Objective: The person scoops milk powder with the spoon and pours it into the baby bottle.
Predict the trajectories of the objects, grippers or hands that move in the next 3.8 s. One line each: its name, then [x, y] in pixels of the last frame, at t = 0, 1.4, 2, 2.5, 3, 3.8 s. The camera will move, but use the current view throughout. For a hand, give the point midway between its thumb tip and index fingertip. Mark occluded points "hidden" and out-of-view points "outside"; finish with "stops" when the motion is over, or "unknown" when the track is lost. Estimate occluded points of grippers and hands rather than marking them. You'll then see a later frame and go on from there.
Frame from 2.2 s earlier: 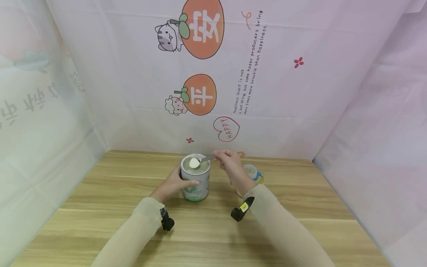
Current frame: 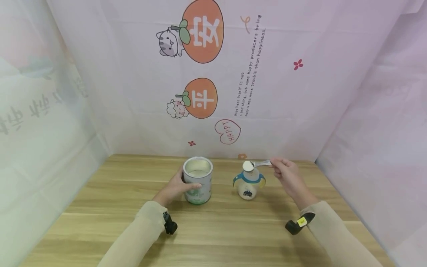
metal measuring spoon: [256, 165] [257, 171] [256, 173] [254, 174] [254, 174] [256, 170]
right hand: [274, 160] [273, 167] [265, 174] [262, 178] [263, 179] [270, 169]

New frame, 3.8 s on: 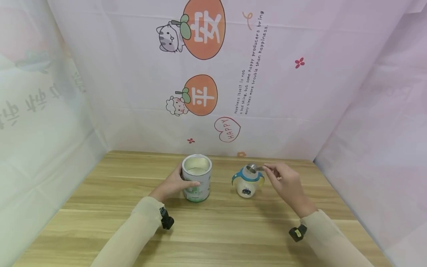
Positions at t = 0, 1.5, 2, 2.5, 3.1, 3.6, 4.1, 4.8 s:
metal measuring spoon: [256, 169] [251, 161] [235, 158] [219, 157] [204, 163] [201, 167] [198, 168] [194, 166]
right hand: [269, 168] [270, 157] [253, 152] [236, 151] [218, 155] [208, 159] [203, 161] [198, 163]

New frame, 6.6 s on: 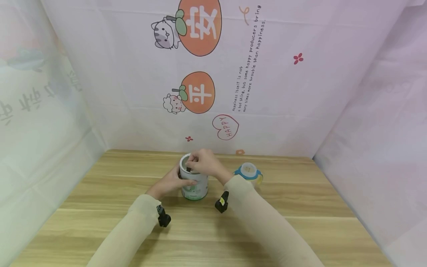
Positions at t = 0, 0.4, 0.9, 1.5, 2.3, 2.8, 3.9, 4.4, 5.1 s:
metal measuring spoon: [189, 168] [189, 166] [192, 164] [195, 163] [199, 163] [202, 159] [221, 154] [236, 155] [256, 160]
right hand: [192, 165] [195, 161] [197, 157] [207, 154] [214, 153] [219, 152] [238, 147] [253, 149] [273, 154]

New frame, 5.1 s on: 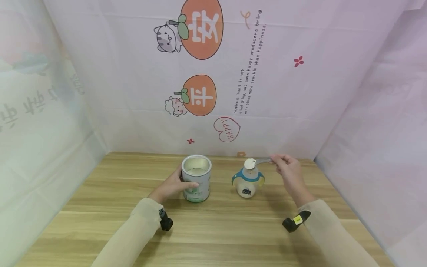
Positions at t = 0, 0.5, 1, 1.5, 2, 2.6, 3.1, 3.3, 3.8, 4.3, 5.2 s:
metal measuring spoon: [258, 162] [259, 165] [257, 168] [255, 171] [254, 171] [253, 170] [255, 169] [255, 168] [257, 164] [252, 159] [224, 155]
right hand: [275, 156] [277, 158] [273, 162] [265, 168] [262, 175] [260, 177] [264, 172] [267, 167] [274, 160] [269, 153] [242, 148]

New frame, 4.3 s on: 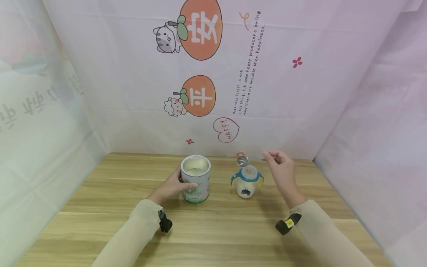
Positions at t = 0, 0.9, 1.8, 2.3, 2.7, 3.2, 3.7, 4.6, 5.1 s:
metal measuring spoon: [251, 159] [223, 155] [202, 163] [199, 168] [199, 169] [200, 169] stops
right hand: [268, 153] [241, 148] [216, 154] [207, 159] [205, 162] [204, 163] [205, 163] [210, 161] [219, 164]

